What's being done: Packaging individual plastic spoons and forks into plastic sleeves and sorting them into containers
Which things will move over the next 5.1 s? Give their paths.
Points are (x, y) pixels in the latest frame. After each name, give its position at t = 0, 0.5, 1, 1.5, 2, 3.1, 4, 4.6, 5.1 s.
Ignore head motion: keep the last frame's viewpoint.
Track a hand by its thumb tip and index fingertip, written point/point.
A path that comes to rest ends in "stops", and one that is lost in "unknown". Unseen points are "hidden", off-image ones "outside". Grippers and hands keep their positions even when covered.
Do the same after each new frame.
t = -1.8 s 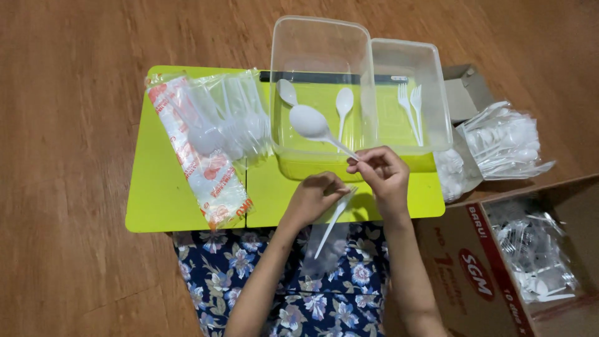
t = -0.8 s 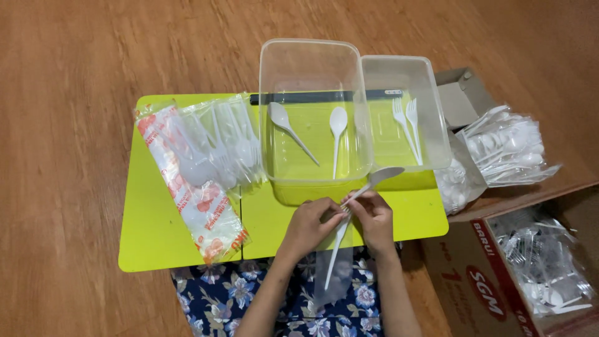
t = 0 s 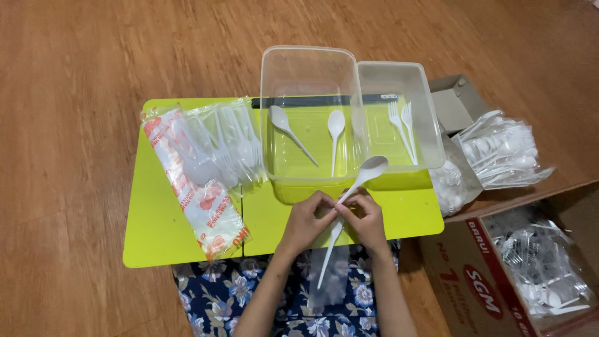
white plastic spoon: (360, 180) (372, 195) (351, 199) (325, 224) (325, 235) (258, 306) (253, 306) (261, 318) (282, 248)
white plastic fork: (330, 247) (327, 249) (329, 248) (333, 246) (337, 246) (260, 302) (257, 297) (270, 304) (298, 242)
clear plastic sleeve: (330, 266) (321, 270) (324, 271) (332, 265) (340, 261) (261, 305) (255, 304) (262, 314) (285, 250)
left hand: (339, 213)/(334, 205) (340, 221)/(335, 217) (341, 219)/(336, 190) (339, 213)/(332, 186) (337, 213)/(335, 202) (269, 231)/(274, 211) (239, 290)/(234, 279) (252, 292)/(247, 283) (295, 252)/(285, 255)
right hand: (337, 205)/(341, 202) (390, 189)/(409, 180) (370, 192)/(382, 178) (339, 203)/(340, 191) (337, 207)/(340, 191) (305, 225)/(300, 209) (273, 303)/(266, 289) (287, 317)/(281, 310) (302, 263)/(299, 257)

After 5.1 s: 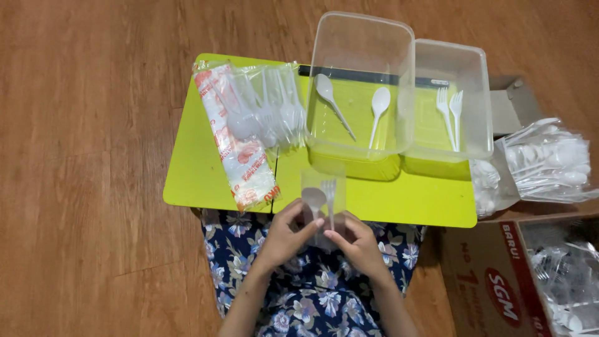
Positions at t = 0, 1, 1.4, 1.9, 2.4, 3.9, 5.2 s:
clear plastic sleeve: (323, 208) (267, 112) (276, 113) (276, 113) (276, 113) hidden hidden
white plastic fork: (446, 116) (446, 116) (446, 116) (446, 116) (446, 116) (446, 116) (436, 192)
left hand: (323, 220)/(312, 222) (283, 126)/(288, 127) (288, 164)/(295, 120) (266, 170)/(240, 133) (266, 177)/(238, 144) (381, 198)/(368, 197) (363, 183)/(373, 165)
right hand: (326, 233)/(323, 227) (317, 197)/(314, 187) (302, 209)/(298, 204) (260, 224)/(264, 195) (264, 220)/(263, 211) (434, 132)/(441, 120) (429, 194)/(415, 183)

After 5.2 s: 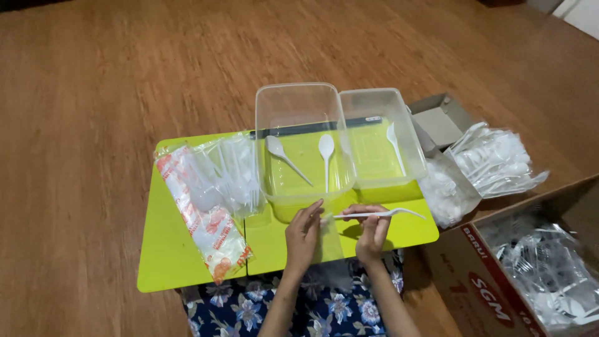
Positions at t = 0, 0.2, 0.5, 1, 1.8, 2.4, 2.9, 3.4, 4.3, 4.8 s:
white plastic fork: (382, 213) (382, 210) (382, 213) (394, 211) (373, 204) (356, 210) (352, 220) (328, 229) (316, 225) (309, 227)
clear plastic sleeve: (334, 253) (331, 257) (330, 257) (329, 262) (327, 267) (321, 265) (323, 270) (333, 259) (325, 252) (320, 260)
left hand: (320, 220)/(324, 202) (330, 223)/(336, 215) (331, 223)/(332, 216) (338, 229)/(338, 227) (343, 238)/(339, 236) (331, 228)/(326, 221) (334, 234)/(327, 219) (323, 221)/(316, 211) (304, 218)/(298, 211) (300, 218)/(295, 210)
right hand: (377, 216)/(365, 209) (375, 215)/(366, 210) (372, 219)/(368, 212) (384, 215)/(380, 205) (370, 208)/(361, 202) (345, 219)/(380, 189) (362, 209)/(376, 196) (324, 236)/(339, 192) (321, 240)/(326, 241) (332, 190)/(341, 198)

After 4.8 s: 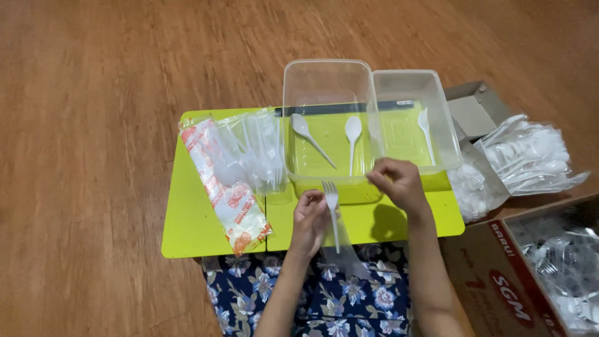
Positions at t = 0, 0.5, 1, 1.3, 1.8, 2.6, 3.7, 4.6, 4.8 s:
white plastic spoon: (353, 142) (353, 142) (356, 139) (350, 139) (333, 146) (395, 184) (397, 185) (402, 188) (387, 189)
white plastic fork: (333, 212) (339, 215) (336, 213) (335, 215) (353, 216) (357, 231) (356, 246) (362, 246) (363, 248)
clear plastic sleeve: (343, 245) (342, 260) (324, 258) (323, 258) (343, 251) (340, 256) (343, 259) (351, 260) (353, 265)
left hand: (325, 202)/(321, 194) (333, 203)/(329, 194) (334, 202)/(333, 194) (333, 202)/(334, 194) (346, 210)/(341, 202) (359, 219)/(355, 215) (365, 224)/(353, 223) (366, 224)/(360, 221) (364, 224)/(357, 218)
right hand: (362, 176)/(371, 185) (330, 166)/(326, 147) (341, 157)/(341, 145) (344, 153)/(344, 147) (342, 163)/(336, 139) (379, 193)/(374, 190) (388, 200)/(379, 200) (389, 203)/(381, 196) (376, 206)/(368, 201)

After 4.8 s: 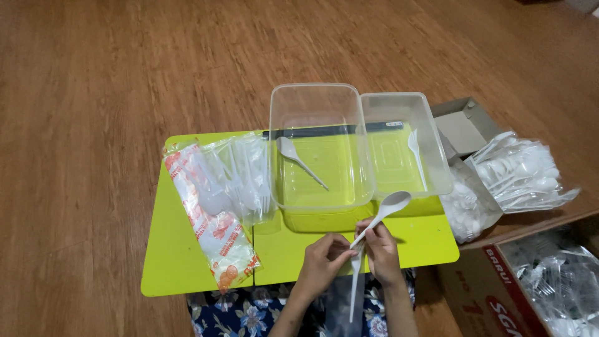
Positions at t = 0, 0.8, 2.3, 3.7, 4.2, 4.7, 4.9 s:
white plastic spoon: (378, 218) (366, 239) (341, 280) (210, 192) (209, 207) (317, 262) (328, 248)
white plastic fork: (356, 277) (345, 296) (357, 280) (216, 180) (209, 191) (321, 247) (334, 241)
clear plastic sleeve: (345, 296) (334, 302) (351, 295) (213, 186) (210, 200) (319, 258) (330, 243)
left hand: (356, 253)/(348, 246) (361, 266)/(353, 236) (350, 246)/(343, 227) (203, 154)/(190, 127) (172, 204)/(165, 198) (299, 232)/(298, 225) (318, 234)/(299, 212)
right hand: (368, 231)/(360, 225) (370, 227)/(364, 219) (349, 240)/(343, 245) (342, 231)/(336, 237) (332, 237)/(329, 240) (328, 282)/(323, 254) (322, 260)/(335, 253)

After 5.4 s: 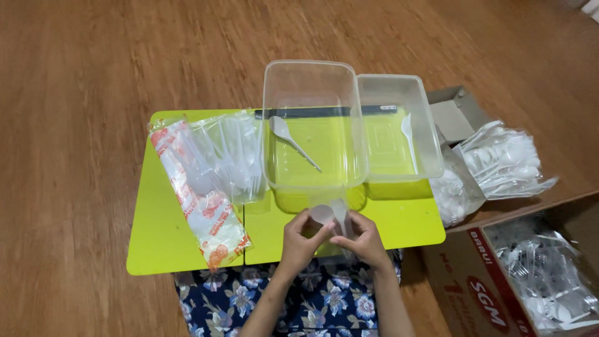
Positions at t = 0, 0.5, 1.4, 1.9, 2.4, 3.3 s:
white plastic spoon: (332, 227) (313, 230) (327, 261) (315, 263) (281, 255) hidden
white plastic fork: (343, 227) (325, 221) (337, 259) (325, 263) (292, 253) hidden
clear plastic sleeve: (335, 232) (320, 228) (329, 269) (316, 273) (283, 265) (208, 172)
left hand: (337, 227)/(326, 215) (313, 224)/(303, 213) (336, 229)/(335, 227) (330, 230)/(328, 227) (293, 227)/(295, 220) (228, 191)/(227, 187)
right hand: (325, 239)/(338, 230) (326, 237)/(326, 229) (342, 221)/(339, 218) (333, 222)/(333, 223) (337, 219)/(332, 219) (312, 242)/(309, 232)

